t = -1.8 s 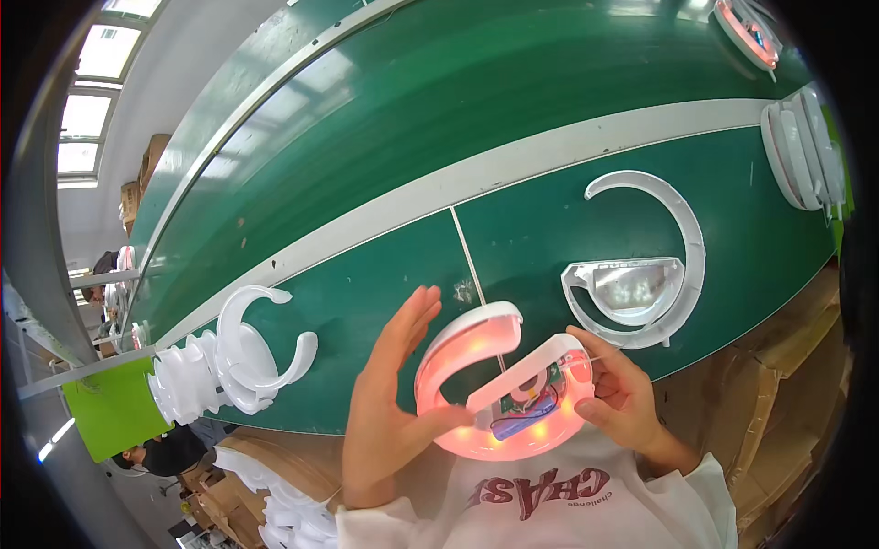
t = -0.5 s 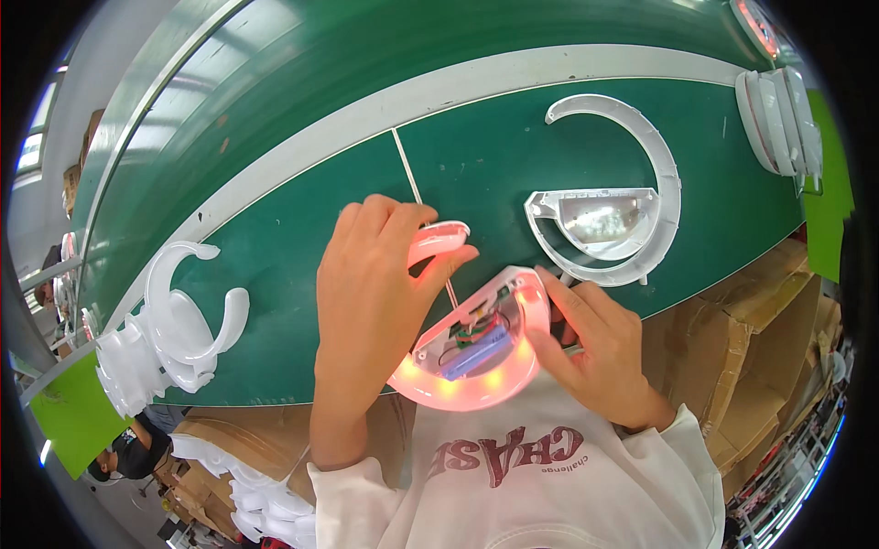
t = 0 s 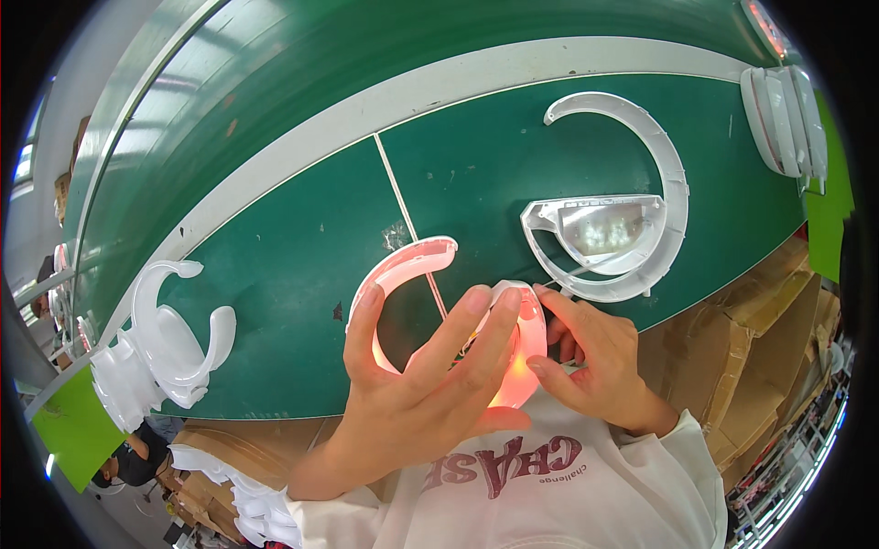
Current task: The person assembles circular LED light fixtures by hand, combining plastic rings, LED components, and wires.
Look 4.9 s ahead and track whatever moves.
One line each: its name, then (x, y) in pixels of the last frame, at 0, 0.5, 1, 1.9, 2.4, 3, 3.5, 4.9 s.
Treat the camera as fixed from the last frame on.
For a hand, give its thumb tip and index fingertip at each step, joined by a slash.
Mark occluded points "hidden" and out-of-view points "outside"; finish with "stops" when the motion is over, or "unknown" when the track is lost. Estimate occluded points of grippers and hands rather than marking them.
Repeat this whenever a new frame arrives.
glowing pink LED lamp body with diffuser: (446, 323) (447, 329) (444, 535) hidden hidden hidden hidden hidden
translucent C-shaped diffuser: hidden hidden hidden hidden (188, 475) (182, 506) (163, 486) (213, 307)
left hand: (539, 416)/(504, 340) (512, 412)/(475, 340) (389, 367)/(354, 310) (404, 198)/(411, 177) (202, 457)/(185, 468) (207, 526)/(201, 523) (187, 529)/(179, 525) (236, 486)/(226, 482)
right hand: (516, 362)/(538, 293) (509, 370)/(530, 289) (608, 293)/(607, 259) (532, 67)/(497, 47) (395, 336)/(371, 343) (362, 409)/(349, 416) (360, 414)/(348, 423) (312, 270)/(243, 261)

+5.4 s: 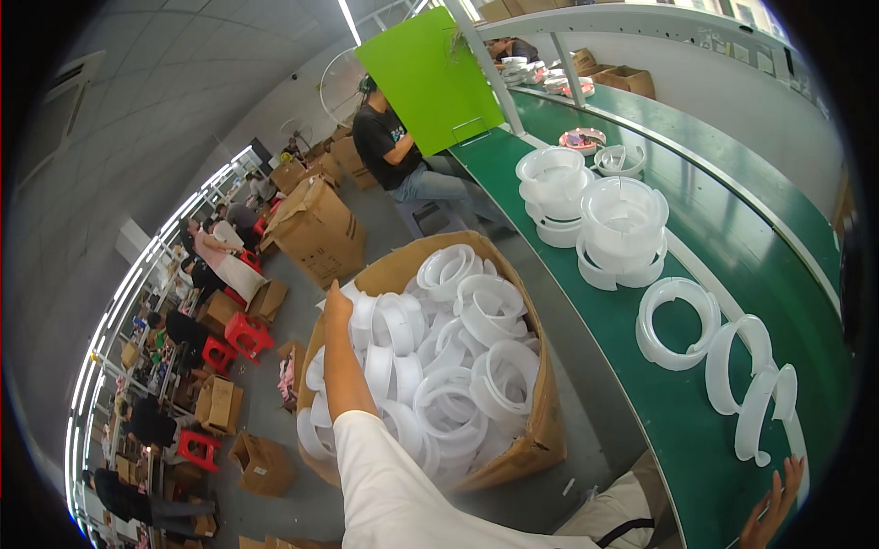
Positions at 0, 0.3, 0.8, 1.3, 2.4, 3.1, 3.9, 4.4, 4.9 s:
translucent C-shaped diffuser: (764, 412) (764, 412) (764, 412) (764, 412) (764, 412) (739, 362) stops
translucent C-shaped diffuser: (343, 294) (330, 284) (532, 303) (720, 361) hidden (750, 398) (749, 394) stops
translucent C-shaped diffuser: (738, 362) (738, 362) (738, 362) (738, 362) (738, 362) (715, 337) stops
left hand: (338, 299)/(332, 284) (328, 301)/(329, 294) (476, 339)/(489, 333) (645, 406)/(678, 411) (702, 478)/(736, 471) (706, 418)/(732, 387) (701, 421)/(703, 415) stops

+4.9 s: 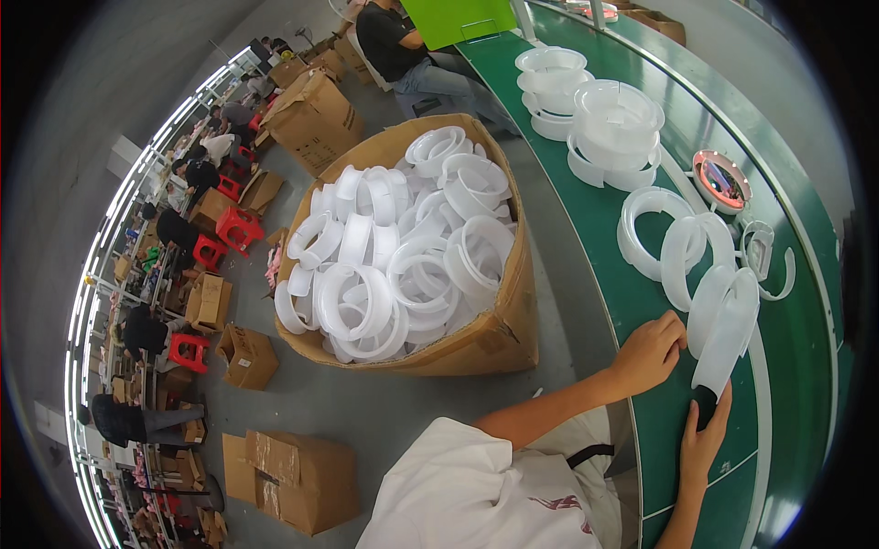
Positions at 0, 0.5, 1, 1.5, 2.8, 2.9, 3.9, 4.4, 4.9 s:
translucent C-shaped diffuser: (727, 334) (726, 333) (726, 332) (721, 332) (696, 329) (696, 329) (696, 329) (704, 378) (636, 526)
red-lit LED lamp body with battery and wires: (721, 181) (721, 181) (721, 181) (721, 181) (788, 327) (787, 328) (699, 496) stops
white G-shaped lamp housing with ribbon cable: (765, 257) (765, 257) (765, 257) (765, 257) (804, 426) (803, 429) (730, 548) (718, 548) (718, 548)

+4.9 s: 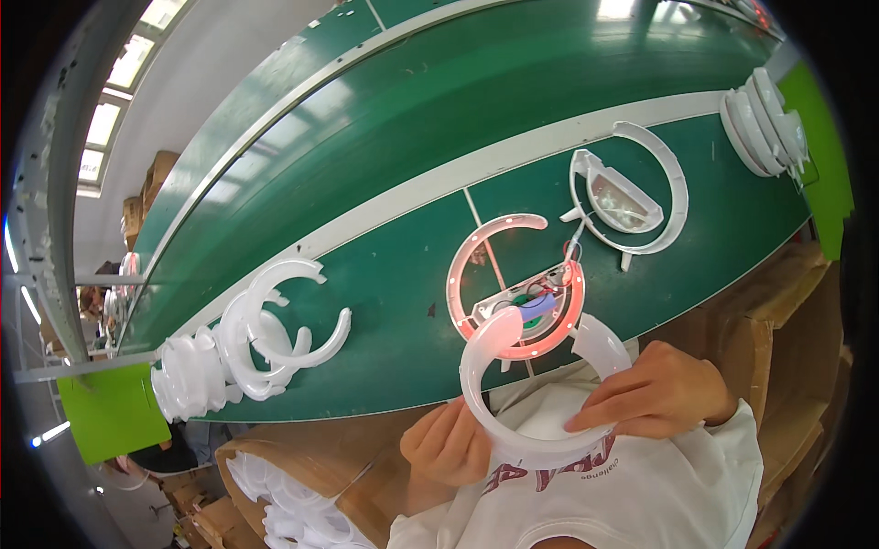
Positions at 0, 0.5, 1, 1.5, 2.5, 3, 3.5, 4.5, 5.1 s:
translucent C-shaped diffuser: (543, 391) (600, 288) (510, 353) (503, 346) (510, 333) (525, 354) (526, 362) (490, 339) (508, 333)
red-lit LED lamp body with battery and wires: (516, 292) (517, 309) (523, 311) (523, 312) (528, 302) (559, 302) (567, 295) (520, 310) (512, 326)
left hand: (487, 414)/(477, 420) (466, 347)/(445, 312) (445, 340)/(438, 316) (442, 313)/(437, 290) (542, 320)/(554, 305) (544, 294)/(561, 282) (543, 311)/(567, 297) (478, 269)/(490, 235) (444, 303)/(433, 272)
right hand: (609, 439)/(579, 412) (639, 363)/(624, 352) (560, 398)/(536, 385) (539, 405)/(514, 394) (544, 378)/(570, 365) (536, 379)/(565, 363) (535, 378)/(561, 365) (548, 362)/(571, 341) (565, 325)/(574, 288)

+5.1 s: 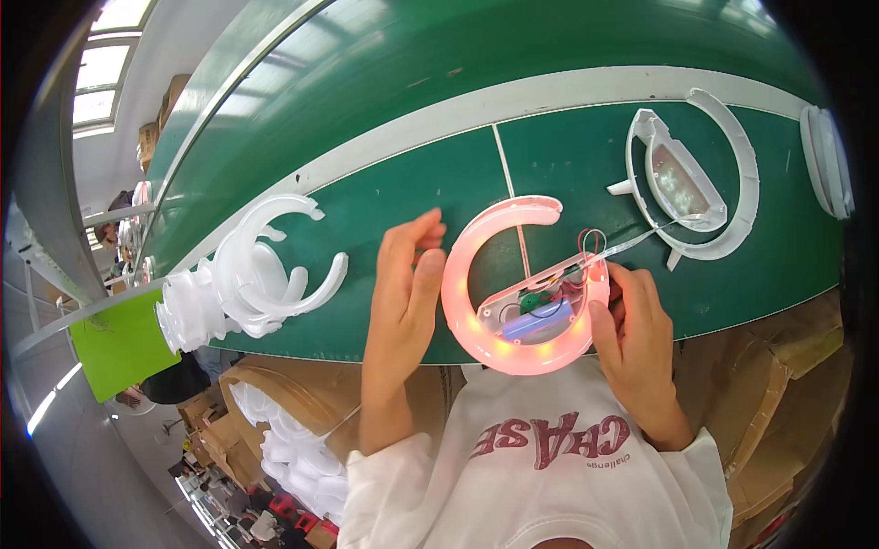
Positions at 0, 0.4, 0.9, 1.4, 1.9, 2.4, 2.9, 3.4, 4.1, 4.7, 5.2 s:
translucent C-shaped diffuser: (522, 295) (529, 310) (528, 317) (534, 319) (529, 323) (527, 319) (513, 322) (510, 296) (511, 296) (501, 301) (500, 300)
red-lit LED lamp body with battery and wires: (527, 292) (535, 300) (538, 306) (542, 304) (537, 308) (539, 307) (519, 311) (523, 288) (526, 284) (513, 293) (511, 292)
left hand: (449, 262)/(443, 219) (453, 350)/(432, 267) (500, 305)/(438, 231) (502, 256)/(521, 208) (555, 274)/(541, 229) (534, 299)/(523, 220) (463, 273)/(461, 257) (543, 326)/(549, 302) (555, 328)/(563, 306) (535, 339)/(541, 321) (553, 333)/(554, 317)
right hand: (587, 311)/(606, 267) (608, 342)/(621, 264) (594, 350)/(607, 269) (583, 349)/(592, 270) (578, 356)/(586, 274) (583, 353)/(590, 275) (586, 333)/(592, 272) (596, 265)/(584, 237) (586, 314)/(597, 286) (575, 310)/(577, 287) (578, 314)/(576, 287)

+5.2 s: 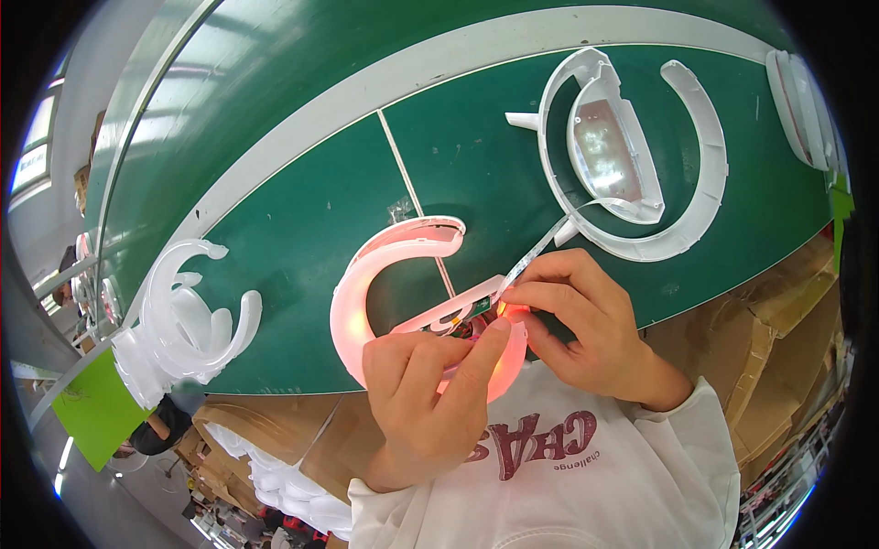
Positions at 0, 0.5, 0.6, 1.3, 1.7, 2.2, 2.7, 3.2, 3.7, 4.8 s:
translucent C-shaped diffuser: (423, 318) (420, 313) (420, 313) (423, 316) (424, 317) (422, 320) (422, 319) (426, 321) (422, 323) (437, 330)
left hand: (490, 349)/(487, 334) (483, 329)/(477, 330) (476, 319)/(472, 321) (480, 340)/(480, 320) (475, 347)/(487, 321) (475, 352)/(484, 325) (479, 353)/(481, 323) (435, 371)/(440, 355) (460, 368)/(465, 338) (448, 370)/(422, 342)
right hand: (520, 318)/(511, 294) (522, 319)/(518, 297) (520, 322)/(517, 298) (530, 324)/(507, 305) (526, 323)/(516, 306) (528, 323)/(516, 310) (526, 324)/(518, 310) (541, 348)/(533, 335) (487, 382)/(503, 341) (530, 365)/(526, 320)

